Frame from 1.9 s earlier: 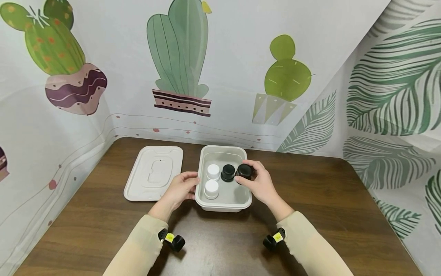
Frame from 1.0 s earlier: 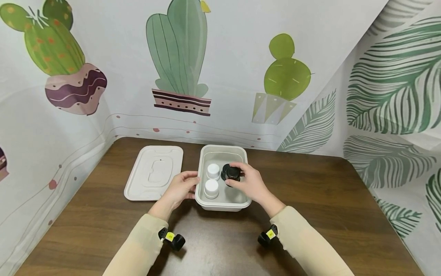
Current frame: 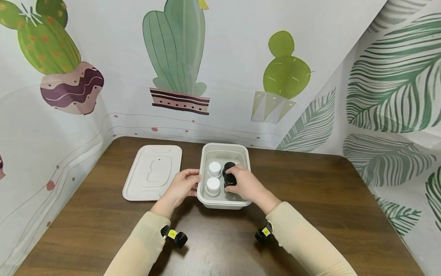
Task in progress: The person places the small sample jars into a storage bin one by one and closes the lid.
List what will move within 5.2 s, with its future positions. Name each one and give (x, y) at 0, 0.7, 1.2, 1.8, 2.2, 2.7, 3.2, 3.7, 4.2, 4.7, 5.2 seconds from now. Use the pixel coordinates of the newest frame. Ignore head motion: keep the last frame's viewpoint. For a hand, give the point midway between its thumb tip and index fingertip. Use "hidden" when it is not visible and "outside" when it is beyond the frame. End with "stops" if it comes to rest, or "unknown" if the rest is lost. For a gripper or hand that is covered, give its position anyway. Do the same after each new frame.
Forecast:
left hand: (202, 176) (203, 176) (203, 175) (201, 175) (194, 172) (180, 171) (167, 170) (155, 169) (145, 168) (135, 171) (129, 174)
right hand: (226, 181) (225, 185) (226, 184) (223, 176) (218, 172) (213, 167) (201, 166) (187, 168) (168, 181) (166, 189) (169, 190)

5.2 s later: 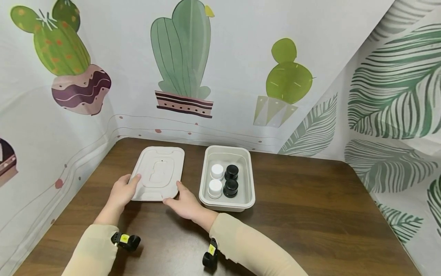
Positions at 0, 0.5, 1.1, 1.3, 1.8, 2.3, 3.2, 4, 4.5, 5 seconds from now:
white plastic lid: (156, 173) (157, 172) (159, 166) (160, 165) (157, 164) (154, 157) (155, 150) (167, 155) (164, 160) (160, 164)
left hand: (132, 174) (129, 173) (131, 166) (132, 164) (129, 162) (121, 162) (123, 158) (142, 159) (163, 163) (162, 166)
right hand: (171, 190) (172, 191) (174, 190) (175, 189) (174, 188) (175, 180) (174, 174) (158, 168) (162, 162) (174, 159)

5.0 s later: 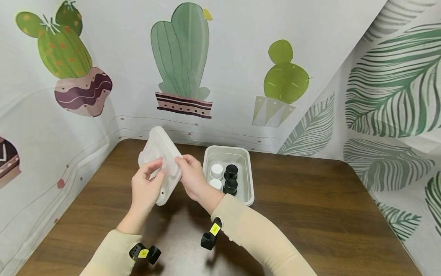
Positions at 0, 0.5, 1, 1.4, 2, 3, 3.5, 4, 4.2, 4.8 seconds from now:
white plastic lid: (161, 164) (173, 154) (177, 153) (186, 156) (204, 163) (217, 165) (223, 166) (229, 166) (228, 168) (227, 171)
left hand: (163, 166) (150, 169) (155, 165) (161, 163) (177, 165) (191, 164) (198, 165) (204, 166) stops
right hand: (174, 159) (195, 148) (206, 154) (214, 153) (230, 153) (244, 159) (250, 162) (253, 165) (253, 166) (251, 170)

